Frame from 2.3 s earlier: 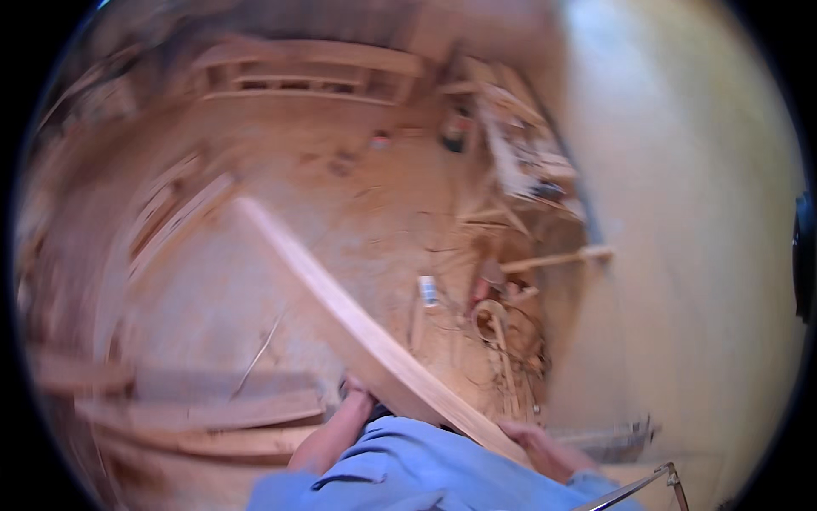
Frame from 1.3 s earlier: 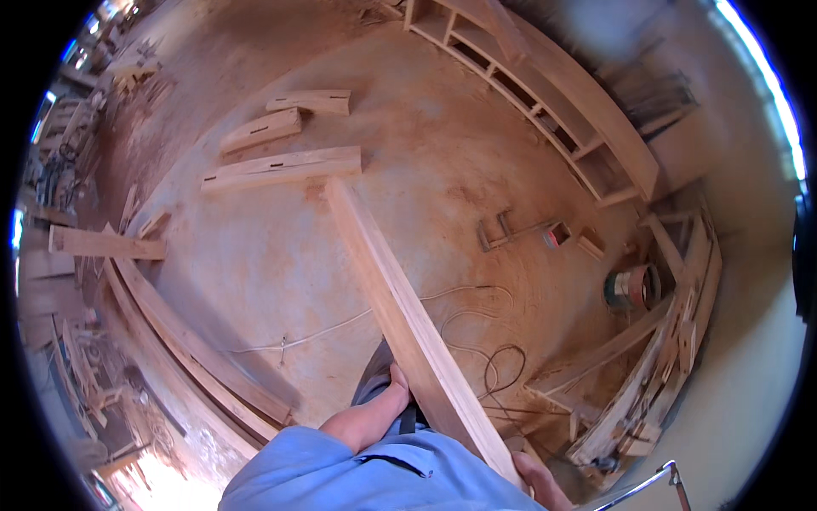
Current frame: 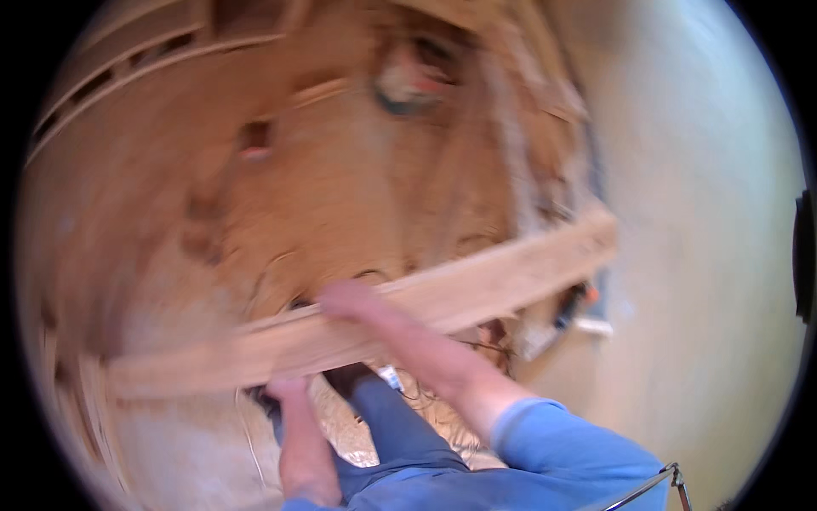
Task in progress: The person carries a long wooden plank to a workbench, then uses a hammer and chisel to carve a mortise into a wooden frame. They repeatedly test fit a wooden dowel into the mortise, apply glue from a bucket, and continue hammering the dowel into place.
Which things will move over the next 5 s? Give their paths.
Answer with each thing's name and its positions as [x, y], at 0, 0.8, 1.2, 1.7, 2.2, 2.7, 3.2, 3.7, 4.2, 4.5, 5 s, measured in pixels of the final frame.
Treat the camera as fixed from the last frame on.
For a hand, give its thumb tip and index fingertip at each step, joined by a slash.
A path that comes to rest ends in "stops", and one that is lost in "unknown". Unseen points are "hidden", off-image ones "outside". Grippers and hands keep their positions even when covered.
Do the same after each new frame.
long wooden plank with tenon: [370, 322] [459, 293] [440, 329] [490, 493] hidden hidden hidden hidden hidden hidden hidden
left hand: [265, 365]/[275, 351] [244, 362]/[248, 364] [248, 441]/[243, 434] [410, 510]/[411, 503] unknown
right hand: [337, 309]/[341, 310] [426, 465]/[423, 464] outside outside outside outside outside outside outside outside outside

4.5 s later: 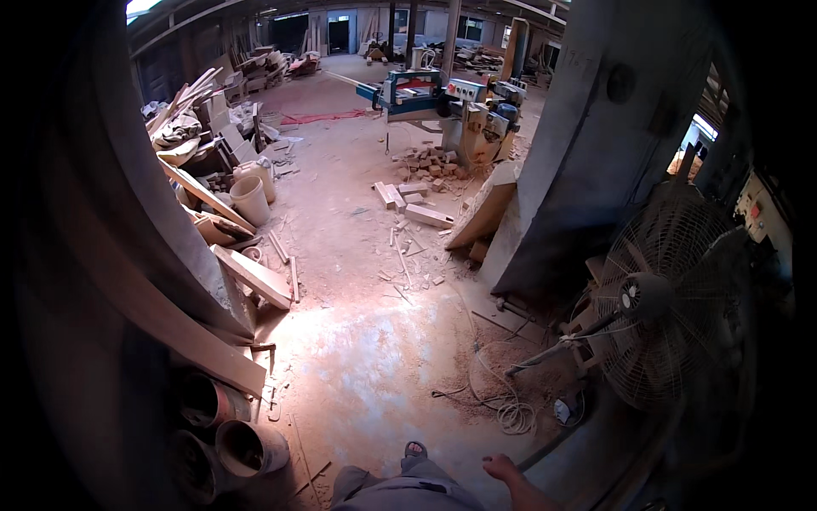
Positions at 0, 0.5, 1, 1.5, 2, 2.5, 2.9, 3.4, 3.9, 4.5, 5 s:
metal sliding saw table with wooden fence: [377, 93] [377, 93] [377, 93] [377, 93] [377, 93] [377, 93] [377, 93] [377, 93] [390, 83] [397, 85] [390, 80]
left hand: outside [169, 252]/[194, 274] unknown
right hand: [484, 467]/[483, 461] [462, 391]/[465, 388] [453, 374]/[454, 378] [444, 260]/[444, 260] [445, 282]/[446, 284] [392, 214]/[395, 219] [368, 136]/[368, 138] [368, 106]/[370, 108] [383, 90]/[386, 87] [387, 93]/[389, 91] [388, 94]/[390, 92]

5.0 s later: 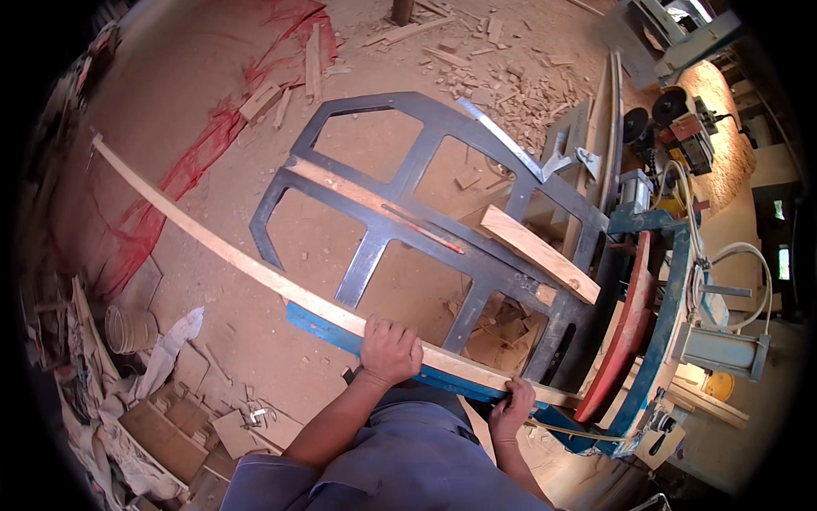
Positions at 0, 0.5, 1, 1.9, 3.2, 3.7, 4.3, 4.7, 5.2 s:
metal sliding saw table with wooden fence: [415, 236] [415, 237] [425, 227] [456, 122] stops
left hand: [415, 342]/[410, 335] [424, 328]/[418, 317] [353, 385]/[354, 372] [338, 489]/[335, 485] [360, 468]/[367, 463] [406, 508]/[411, 507] [434, 510]/[439, 504] [434, 506]/[438, 499] outside
right hand: [509, 400]/[510, 386] [513, 387]/[512, 373] [515, 363]/[515, 349] [336, 444]/[329, 438] [248, 450]/[248, 448] [316, 489]/[317, 485] outside/[355, 510] outside outside

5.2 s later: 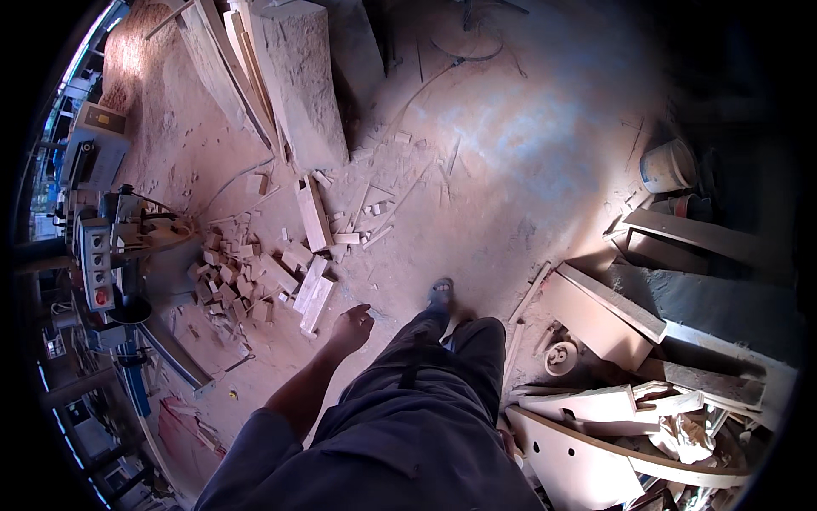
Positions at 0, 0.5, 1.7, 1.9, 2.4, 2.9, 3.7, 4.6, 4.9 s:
thin wooden stick: [403, 199] [403, 199] [408, 179] [427, 175] [421, 213] [407, 225] [481, 149] [612, 30] [643, 28]
left hand: [371, 320]/[369, 310] [384, 312]/[372, 302] [377, 297]/[357, 290] [377, 296]/[359, 289] [389, 272]/[375, 257] [409, 226]/[403, 233] [476, 154]/[453, 168] [617, 36]/[597, 32] [634, 23]/[619, 22]
right hand: [493, 428]/[493, 422] [502, 242]/[502, 238] [407, 180]/[412, 175] [424, 178]/[434, 170] [435, 213]/[423, 210] [455, 206]/[460, 204] [531, 152]/[540, 159] [639, 59]/[639, 71] [656, 39]/[658, 48]

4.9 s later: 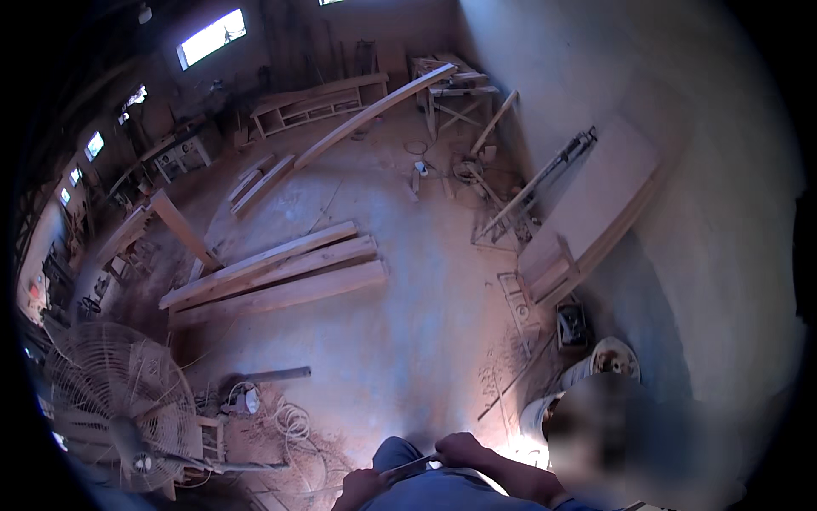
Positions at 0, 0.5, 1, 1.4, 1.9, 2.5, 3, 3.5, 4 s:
long wooden plank with tenon: [366, 115] [366, 115] [366, 115] [366, 115] [366, 115] [366, 115] [366, 115] [366, 115] [413, 127]
thin wooden stick: [408, 465] [383, 311] [390, 223] [376, 169] [416, 110] [437, 83] [445, 80] [464, 57] [474, 57]
left hand: [395, 480]/[380, 482] [377, 309]/[364, 322] [365, 231]/[363, 240] [365, 167]/[360, 180] [414, 109]/[410, 115] [371, 111]/[367, 112] [370, 92]/[369, 92] [402, 76]/[401, 76] [430, 71]/[427, 72]
right hand: [434, 459]/[444, 454] [415, 306]/[426, 309] [403, 212]/[410, 217] [415, 139]/[419, 137] [434, 105]/[432, 108] [457, 76]/[454, 79] [458, 68]/[457, 71] [472, 45]/[472, 48] [484, 46]/[484, 48]

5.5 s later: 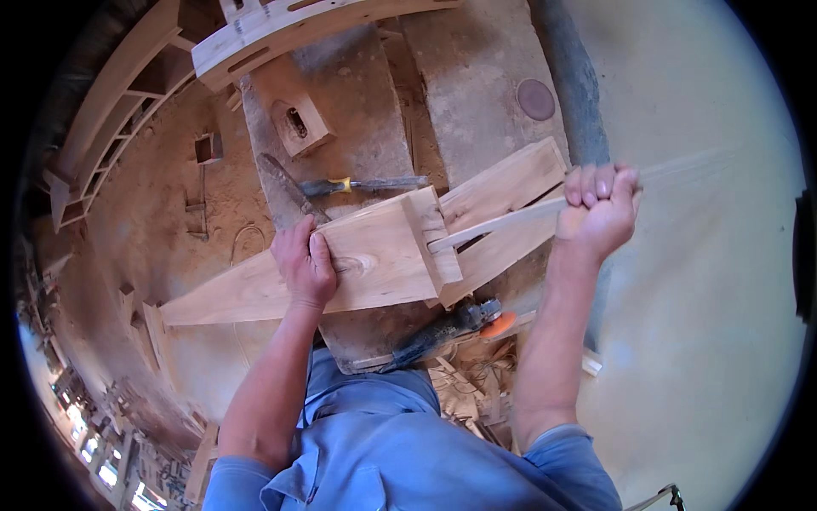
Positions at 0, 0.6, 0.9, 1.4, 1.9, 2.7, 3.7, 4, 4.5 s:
long wooden plank with tenon: [334, 270] [315, 269] [308, 270] [291, 257] [306, 267] [322, 266] [301, 260] stops
left hand: [318, 241]/[313, 224] [312, 240]/[309, 225] [309, 242]/[307, 227] [301, 239]/[300, 225] [309, 242]/[306, 225] [311, 241]/[309, 225] [300, 242]/[299, 225] stops
right hand: [627, 166]/[612, 167] [599, 177]/[586, 179] [597, 180]/[583, 180] [583, 169]/[573, 175] [598, 165]/[586, 171] [598, 174]/[586, 177] [566, 194]/[547, 194] stops

